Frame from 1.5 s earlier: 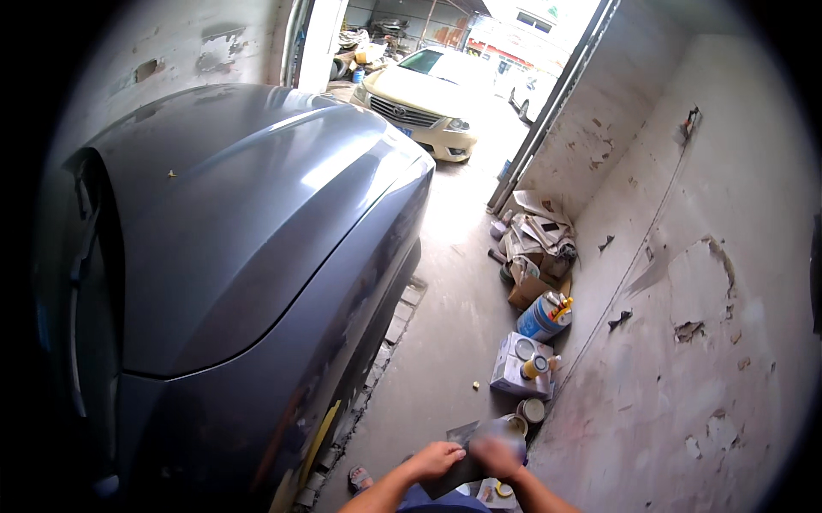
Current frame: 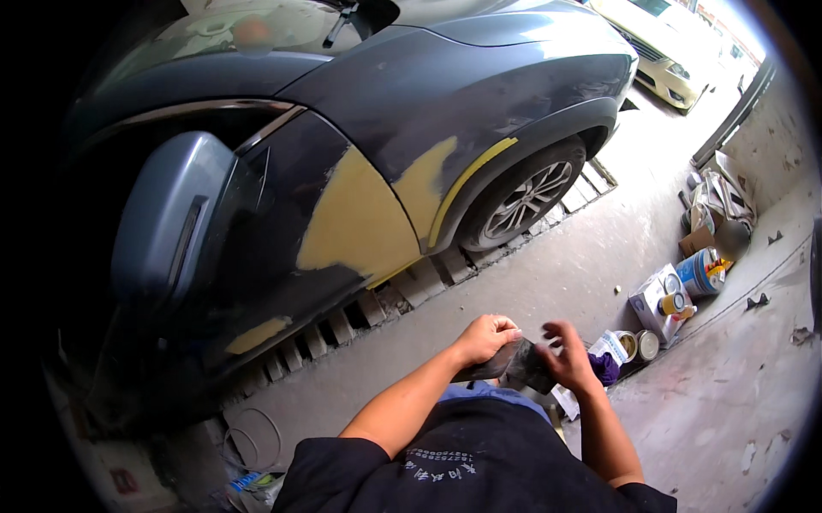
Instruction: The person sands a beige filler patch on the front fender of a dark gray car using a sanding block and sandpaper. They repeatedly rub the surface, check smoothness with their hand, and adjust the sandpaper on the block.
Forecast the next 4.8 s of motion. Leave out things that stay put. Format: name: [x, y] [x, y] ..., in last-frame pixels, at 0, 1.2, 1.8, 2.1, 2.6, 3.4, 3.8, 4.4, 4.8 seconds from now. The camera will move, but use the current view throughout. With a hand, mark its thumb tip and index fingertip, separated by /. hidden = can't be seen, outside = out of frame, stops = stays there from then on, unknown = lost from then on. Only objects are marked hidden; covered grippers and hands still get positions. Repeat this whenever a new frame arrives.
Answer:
dark metal putty scraper: [485, 367] [429, 381] [447, 363] [474, 330] [558, 238] [671, 173] [690, 151] [699, 112] [699, 94]
gray smudged metal putty scraper: [530, 367] [473, 376] [532, 333] [548, 317] [591, 238] [684, 178] [692, 163] [694, 125] [694, 108]
left hand: [520, 334]/[518, 338] [462, 356]/[459, 359] [469, 322]/[463, 339] [492, 295]/[491, 312] [560, 230]/[560, 220] [673, 172]/[671, 167] [689, 150]/[688, 145] [699, 112]/[699, 109] [700, 93]/[698, 91]
right hand: [540, 347]/[548, 327] [470, 367]/[480, 360] [542, 325]/[541, 320] [553, 314]/[557, 305] [587, 249]/[592, 235] [680, 183]/[681, 176] [691, 168]/[691, 161] [699, 128]/[700, 125] [702, 107]/[701, 103]

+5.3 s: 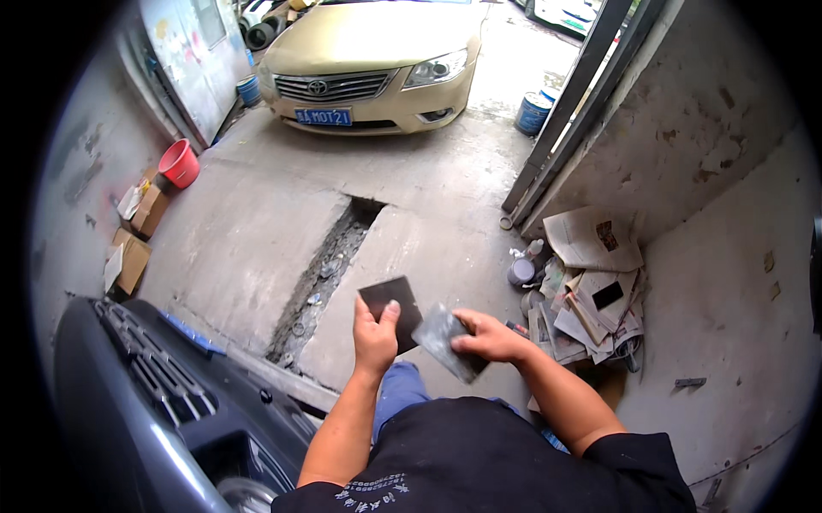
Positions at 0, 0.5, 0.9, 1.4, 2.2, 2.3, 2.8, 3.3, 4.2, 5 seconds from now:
dark metal putty scraper: [392, 312] [348, 236] [381, 191] [391, 148] [393, 123] [397, 125] [405, 130] [397, 122] [405, 130] [401, 134]
gray smudged metal putty scraper: [450, 342] [432, 232] [420, 187] [432, 136] [428, 125] [433, 127] [436, 126] [429, 118] [443, 127] [445, 128]
left hand: [395, 302]/[386, 286] [348, 200]/[350, 224] [402, 169]/[402, 174] [409, 133]/[409, 139] [408, 113]/[405, 115] [411, 116]/[409, 118] [430, 120]/[433, 124] [425, 110]/[427, 112] [431, 119]/[428, 121] [421, 114]/[418, 120]
right hand: [454, 343]/[447, 317] [430, 228]/[433, 221] [411, 179]/[416, 183] [430, 127]/[432, 135] [434, 116]/[435, 124] [441, 119]/[444, 125] [443, 120]/[438, 128] [474, 113]/[472, 118] [448, 129]/[459, 120] [444, 124]/[458, 124]

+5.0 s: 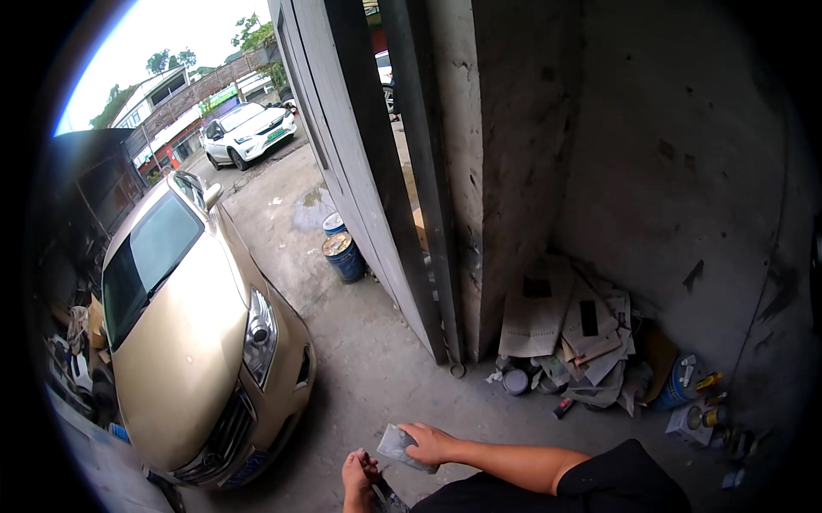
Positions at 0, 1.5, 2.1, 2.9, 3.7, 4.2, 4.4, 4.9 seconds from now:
dark metal putty scraper: [380, 485] [368, 443] [367, 444] [359, 456] [308, 482] [274, 501] [275, 501] [234, 509]
gray smudged metal putty scraper: [406, 448] [402, 443] [410, 452] [402, 425] [321, 479] [275, 483] [241, 462] [219, 477]
left hand: [359, 448]/[365, 455] [361, 435]/[350, 428] [364, 435]/[358, 431] [349, 444]/[341, 436] [294, 478]/[309, 466] [254, 489]/[275, 483] [272, 492]/[281, 485] [225, 507]/[230, 506]
right hand: [405, 450]/[401, 425] [396, 444]/[384, 425] [401, 452]/[388, 430] [404, 414]/[391, 391] [322, 494]/[315, 466] [284, 496]/[272, 473] [247, 472]/[237, 452] [217, 477]/[224, 478]

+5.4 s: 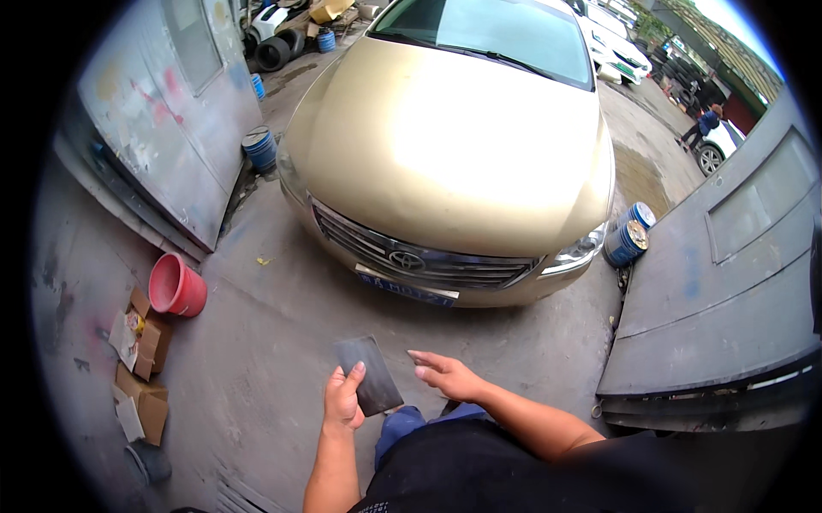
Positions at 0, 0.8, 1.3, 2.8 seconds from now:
dark metal putty scraper: [369, 374] [300, 327] [300, 334] [286, 257]
gray smudged metal putty scraper: [421, 359] [314, 314] [314, 323] [314, 255]
left hand: [361, 364]/[363, 358] [293, 315]/[295, 312] [294, 327]/[294, 326] [288, 246]/[298, 246]
right hand: [418, 372]/[411, 356] [419, 227]/[420, 215] [389, 210]/[392, 188] [306, 264]/[309, 263]

